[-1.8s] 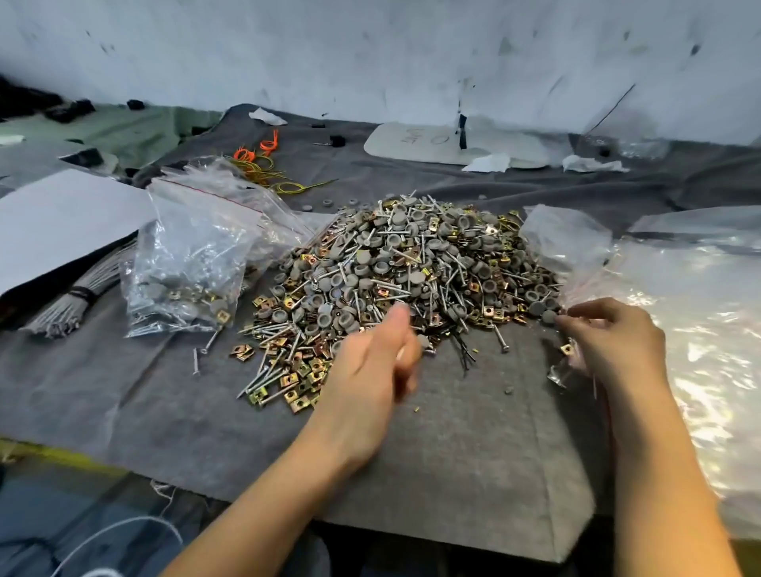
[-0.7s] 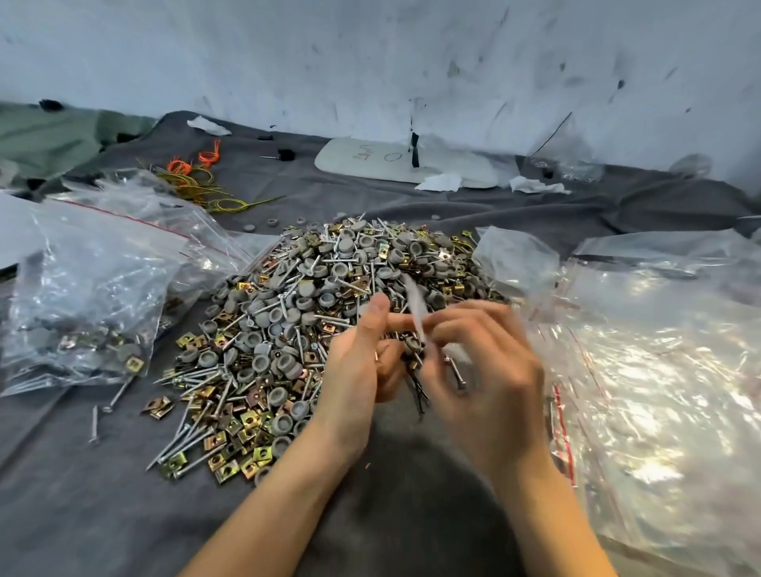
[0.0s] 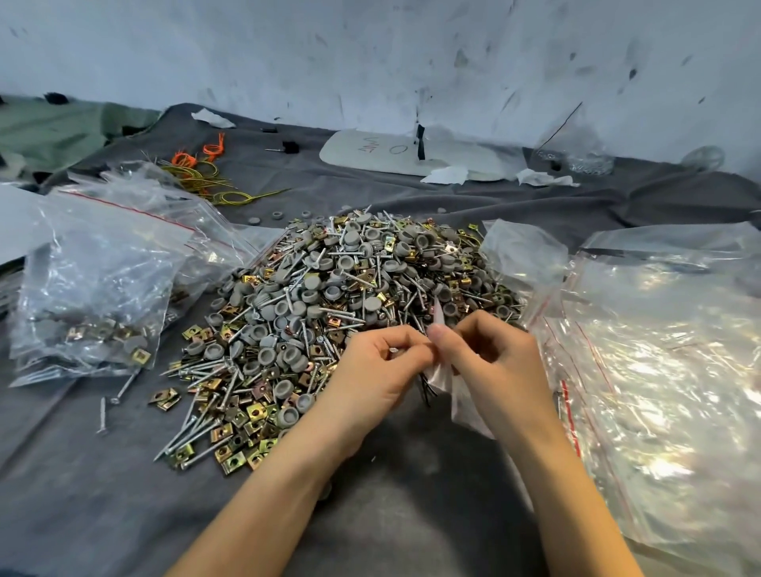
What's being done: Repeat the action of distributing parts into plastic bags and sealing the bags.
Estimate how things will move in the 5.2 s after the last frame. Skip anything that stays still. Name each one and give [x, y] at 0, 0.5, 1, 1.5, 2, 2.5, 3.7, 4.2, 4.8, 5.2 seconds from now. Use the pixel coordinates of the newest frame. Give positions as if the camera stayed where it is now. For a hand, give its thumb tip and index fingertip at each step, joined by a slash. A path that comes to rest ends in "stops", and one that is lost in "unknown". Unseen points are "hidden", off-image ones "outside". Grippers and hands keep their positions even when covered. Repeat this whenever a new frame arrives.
small clear zip bag: [449, 363] [459, 368] [425, 377] [448, 370] [466, 392] [469, 422] [458, 444] [422, 376] [459, 397] [449, 378]
silver screw: hidden hidden hidden hidden hidden hidden [456, 373] [416, 422] [430, 393] [440, 374]
silver screw: hidden hidden hidden hidden hidden hidden hidden [448, 357] [490, 306] [452, 305]
left hand: [428, 353]/[438, 376] [418, 341]/[414, 362] [437, 397]/[423, 378] [424, 379]/[432, 364] [437, 369]/[438, 383] [467, 353]/[464, 380] [449, 367]/[451, 377] [396, 312]/[405, 327] [444, 366]/[465, 369] [432, 334]/[441, 333]
right hand: [427, 325]/[440, 354] [466, 338]/[478, 367] [404, 368]/[422, 366] [401, 368]/[408, 356] [474, 321]/[487, 322] [485, 318]/[503, 315] [477, 341]/[462, 330] [450, 361]/[458, 352] [498, 307]/[487, 297] [489, 302]/[466, 298]

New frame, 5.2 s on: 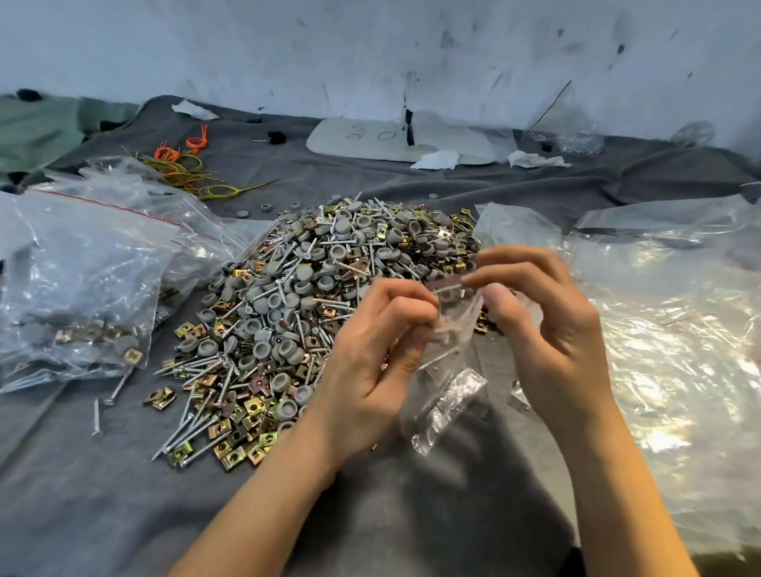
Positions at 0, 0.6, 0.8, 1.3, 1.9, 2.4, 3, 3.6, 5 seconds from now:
small clear zip bag: [447, 363] [375, 321] [359, 310] [361, 314] [432, 306] [424, 303] [349, 295] [351, 298] [352, 287]
silver screw: [438, 359] [392, 405] [376, 382] [375, 387] hidden hidden hidden hidden hidden
silver screw: hidden hidden hidden [416, 343] [453, 273] hidden hidden hidden hidden
left hand: [428, 319]/[438, 318] [309, 268]/[331, 267] [303, 267]/[324, 262] [303, 268]/[319, 270] [417, 316]/[422, 312] [408, 305]/[412, 305] [288, 263]/[301, 257] [302, 266]/[315, 258] [302, 267]/[314, 256]
right hand: [484, 284]/[462, 281] [444, 315]/[439, 334] [414, 361]/[432, 362] [418, 334]/[425, 339] [467, 272]/[472, 267] [492, 283]/[474, 244] [405, 309]/[411, 315] [412, 307]/[408, 314] [394, 318]/[399, 319]

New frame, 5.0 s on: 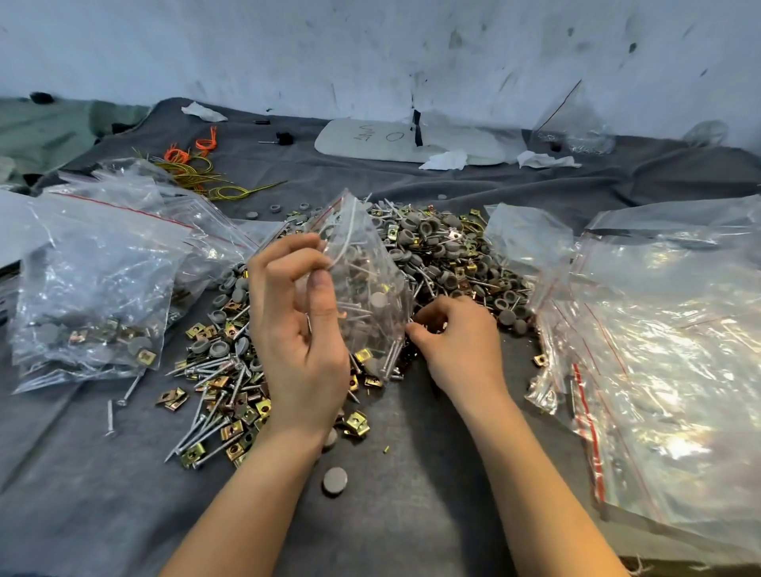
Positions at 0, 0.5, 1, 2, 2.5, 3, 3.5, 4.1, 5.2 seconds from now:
small clear zip bag: [365, 289] [363, 289] [417, 305] [347, 316] [359, 315] [421, 309] [391, 314] [375, 313] [436, 306]
silver screw: hidden [431, 313] [475, 248] hidden hidden hidden hidden hidden hidden
silver screw: hidden hidden hidden hidden [405, 307] [416, 261] hidden hidden hidden
brass square clip nut: hidden hidden hidden hidden hidden hidden hidden [459, 328] [492, 239]
left hand: [315, 269]/[327, 258] [304, 267]/[314, 256] [388, 293]/[398, 292] [277, 265]/[298, 267] [291, 265]/[311, 259] [409, 303]/[411, 297] [369, 284]/[377, 277] [337, 273]/[342, 265] [414, 306]/[419, 304]
right hand: [404, 320]/[410, 321] [440, 308]/[440, 303] [497, 209]/[540, 187] [383, 328]/[393, 333] [404, 321]/[409, 324] [444, 261]/[434, 255] [488, 267]/[478, 258] [452, 328]/[456, 317] [499, 232]/[502, 224]

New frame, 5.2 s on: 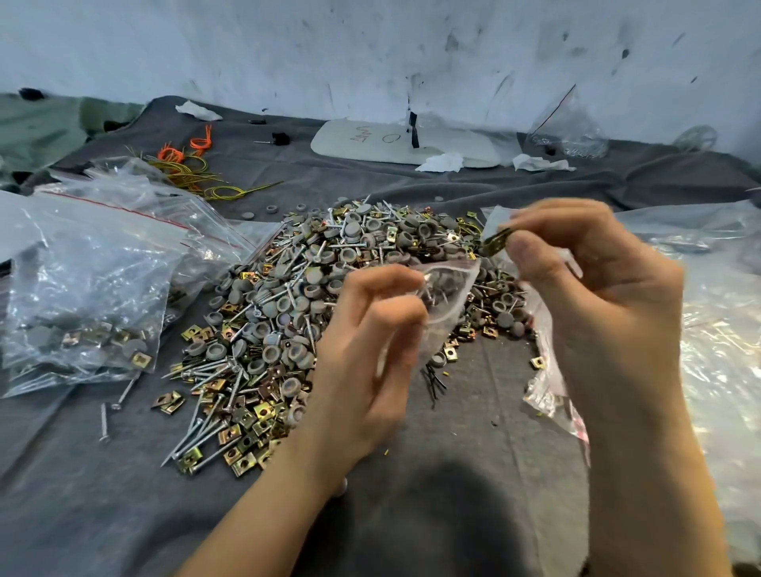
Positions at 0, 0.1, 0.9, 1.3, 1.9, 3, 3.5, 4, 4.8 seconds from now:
small clear zip bag: [438, 309] [441, 315] [403, 312] [399, 313] [440, 314] [392, 313] [404, 312] [382, 315] [407, 315]
brass square clip nut: [495, 243] [458, 264] hidden hidden hidden hidden hidden hidden hidden
brass square clip nut: hidden hidden hidden [443, 346] [461, 270] hidden hidden hidden hidden
brass square clip nut: hidden hidden hidden hidden hidden hidden hidden [485, 332] [504, 259]
left hand: [416, 309]/[420, 307] [419, 315]/[428, 308] [374, 289]/[385, 281] [368, 288]/[380, 278] [422, 318]/[429, 308] [369, 285]/[375, 282] [381, 295]/[387, 288] [350, 281]/[360, 265] [383, 294]/[391, 285]
right hand: [502, 235]/[506, 228] [468, 250]/[464, 243] [454, 348]/[446, 341] [442, 338]/[441, 337] [470, 266]/[468, 272] [445, 268]/[446, 275] [513, 237]/[502, 233] [486, 330]/[485, 320] [507, 261]/[515, 247]

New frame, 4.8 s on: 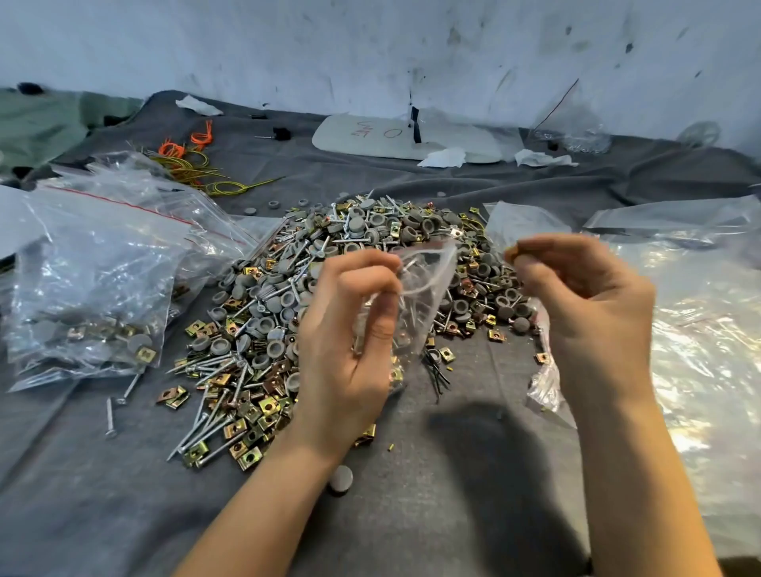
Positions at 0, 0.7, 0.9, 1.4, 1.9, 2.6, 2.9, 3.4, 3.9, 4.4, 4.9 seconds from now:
small clear zip bag: [414, 309] [383, 312] [382, 312] [433, 311] [418, 313] [408, 314] [431, 313] [417, 312] [348, 309] [354, 310] [362, 311]
brass square clip nut: [496, 337] [491, 328] [492, 332] [511, 249] hidden hidden hidden hidden hidden hidden hidden
brass square clip nut: [541, 358] [541, 358] [541, 358] [541, 358] [541, 358] [541, 357] [519, 282] hidden hidden hidden hidden
left hand: [389, 288]/[398, 280] [345, 269]/[355, 259] [340, 266]/[350, 256] [411, 299]/[417, 293] [393, 294]/[403, 289] [377, 286]/[393, 275] [406, 299]/[413, 291] [384, 284]/[399, 285] [285, 246]/[289, 242] [302, 250]/[302, 245] [317, 259]/[321, 252]
right hand: [513, 256]/[522, 241] [497, 326]/[486, 316] [495, 336]/[487, 323] [516, 242]/[522, 235] [531, 253]/[529, 253] [542, 359]/[534, 353] [505, 282]/[516, 273] [482, 267]/[474, 247] [378, 367]/[387, 360] [444, 335]/[444, 334] [421, 365]/[421, 352]

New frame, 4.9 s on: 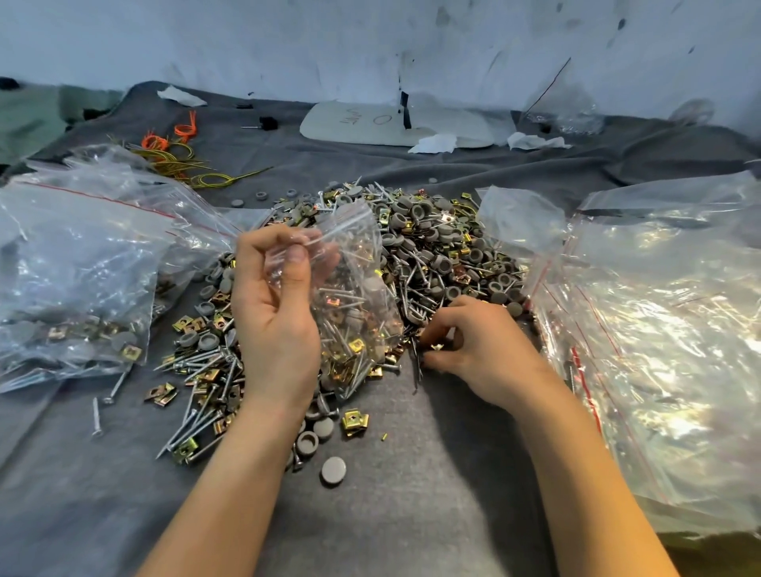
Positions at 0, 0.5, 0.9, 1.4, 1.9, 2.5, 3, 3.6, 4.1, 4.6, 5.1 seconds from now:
small clear zip bag: [350, 300] [366, 309] [435, 321] [401, 310] [411, 305] [413, 306] [367, 303] [416, 302] [375, 301] [403, 306] [371, 295]
grey plastic cap: hidden [479, 274] [440, 281] hidden hidden hidden hidden hidden hidden hidden hidden
grey plastic cap: hidden hidden hidden [454, 295] [464, 222] hidden hidden hidden hidden hidden hidden
grey plastic cap: hidden hidden hidden hidden hidden hidden hidden hidden [412, 317] [401, 241] hidden
left hand: [301, 248]/[304, 240] [346, 256]/[348, 251] [424, 308]/[434, 302] [373, 275]/[386, 271] [388, 276]/[401, 272] [391, 279]/[403, 275] [325, 253]/[337, 249] [399, 286]/[407, 282] [334, 254]/[349, 249] [385, 281]/[392, 272] [326, 258]/[340, 242]
right hand: [414, 354]/[413, 340] [475, 263]/[469, 280] [445, 264]/[437, 276] [450, 292]/[450, 275] [461, 223]/[473, 204] [479, 244]/[465, 237] [454, 296]/[453, 289] [467, 229]/[462, 223] [407, 312]/[412, 308] [416, 235]/[412, 220] [411, 276]/[396, 258]

